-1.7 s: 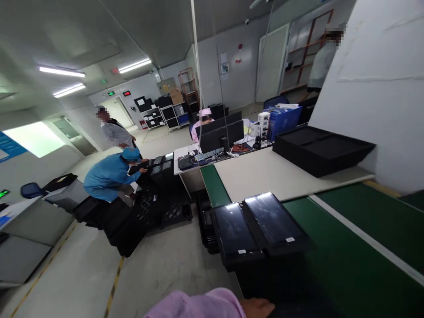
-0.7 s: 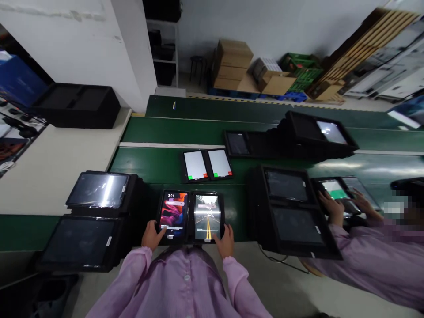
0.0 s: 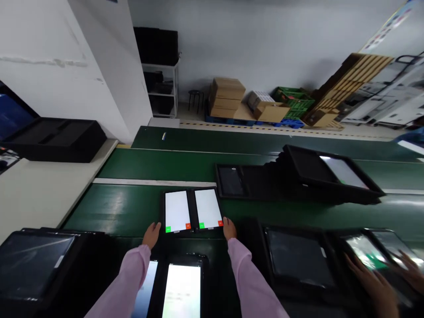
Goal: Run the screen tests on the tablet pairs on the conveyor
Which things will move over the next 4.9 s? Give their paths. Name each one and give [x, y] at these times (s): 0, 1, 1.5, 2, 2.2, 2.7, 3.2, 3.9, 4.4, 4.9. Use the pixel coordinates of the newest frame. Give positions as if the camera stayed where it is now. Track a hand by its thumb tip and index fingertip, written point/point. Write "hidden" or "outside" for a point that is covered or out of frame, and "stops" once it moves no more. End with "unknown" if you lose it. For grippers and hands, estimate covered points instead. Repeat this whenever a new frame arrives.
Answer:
black tray holding two tablets: [166, 290] [166, 290] [164, 303] [161, 310] [162, 307] [165, 304] stops
left hand: [159, 222]/[157, 222] [153, 195]/[157, 200] outside/[115, 301] outside/[117, 312] outside/[118, 307] [124, 314]/[119, 304] outside outside outside outside
right hand: [225, 215]/[224, 218] [212, 233]/[209, 239] outside/[218, 304] outside outside outside outside outside outside outside

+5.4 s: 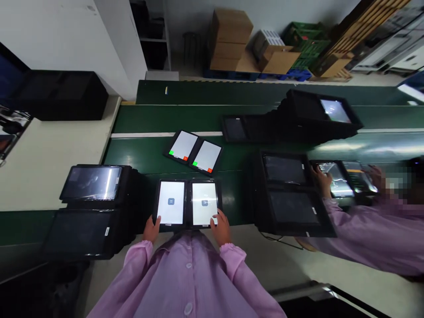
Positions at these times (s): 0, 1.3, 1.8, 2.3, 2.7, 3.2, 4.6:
left hand: [157, 215]/[155, 213] [206, 211]/[205, 213] [195, 219]/[193, 222] [179, 215]/[179, 218] [151, 213]/[153, 215] [155, 213]/[154, 211] [168, 215]/[168, 220]
right hand: [213, 219]/[212, 218] [213, 209]/[213, 212] [201, 220]/[201, 222] [209, 211]/[209, 215] [213, 213]/[214, 218] [213, 218]/[213, 225] [182, 214]/[183, 218]

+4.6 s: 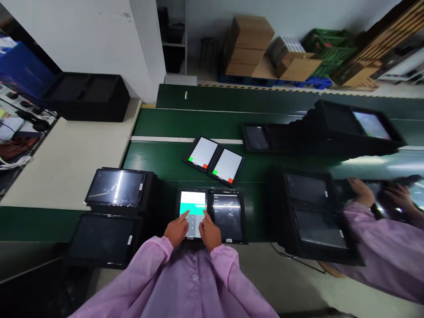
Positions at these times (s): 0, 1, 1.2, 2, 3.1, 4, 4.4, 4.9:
left hand: [187, 223]/[186, 228] [178, 231]/[177, 236] [179, 230]/[178, 235] [183, 215]/[182, 219] [174, 216]/[175, 212] [179, 219]/[176, 215] [181, 213]/[179, 214] [183, 210]/[181, 215]
right hand: [202, 222]/[202, 226] [198, 221]/[198, 225] [199, 222]/[199, 226] [229, 218]/[228, 223] [244, 223]/[241, 220] [244, 225]/[241, 222] stops

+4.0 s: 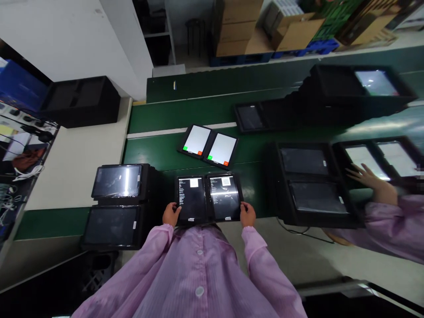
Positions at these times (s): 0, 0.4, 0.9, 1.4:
left hand: [180, 206]/[177, 204] [181, 200]/[179, 202] [182, 197]/[181, 203] [184, 202]/[181, 208]

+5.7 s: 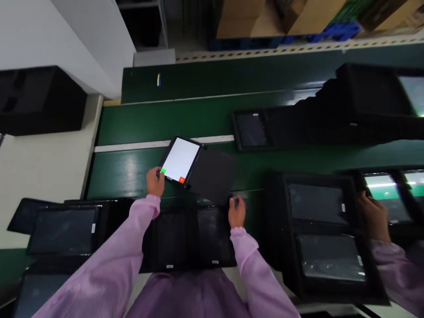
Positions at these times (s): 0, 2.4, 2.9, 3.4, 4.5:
left hand: [165, 176]/[164, 173] [162, 239]/[157, 238] [164, 261]/[158, 246] [166, 258]/[159, 248] [170, 257]/[168, 258]
right hand: [231, 200]/[234, 196] [223, 235]/[225, 229] [226, 260]/[233, 241] [225, 253]/[236, 242] [211, 254]/[210, 255]

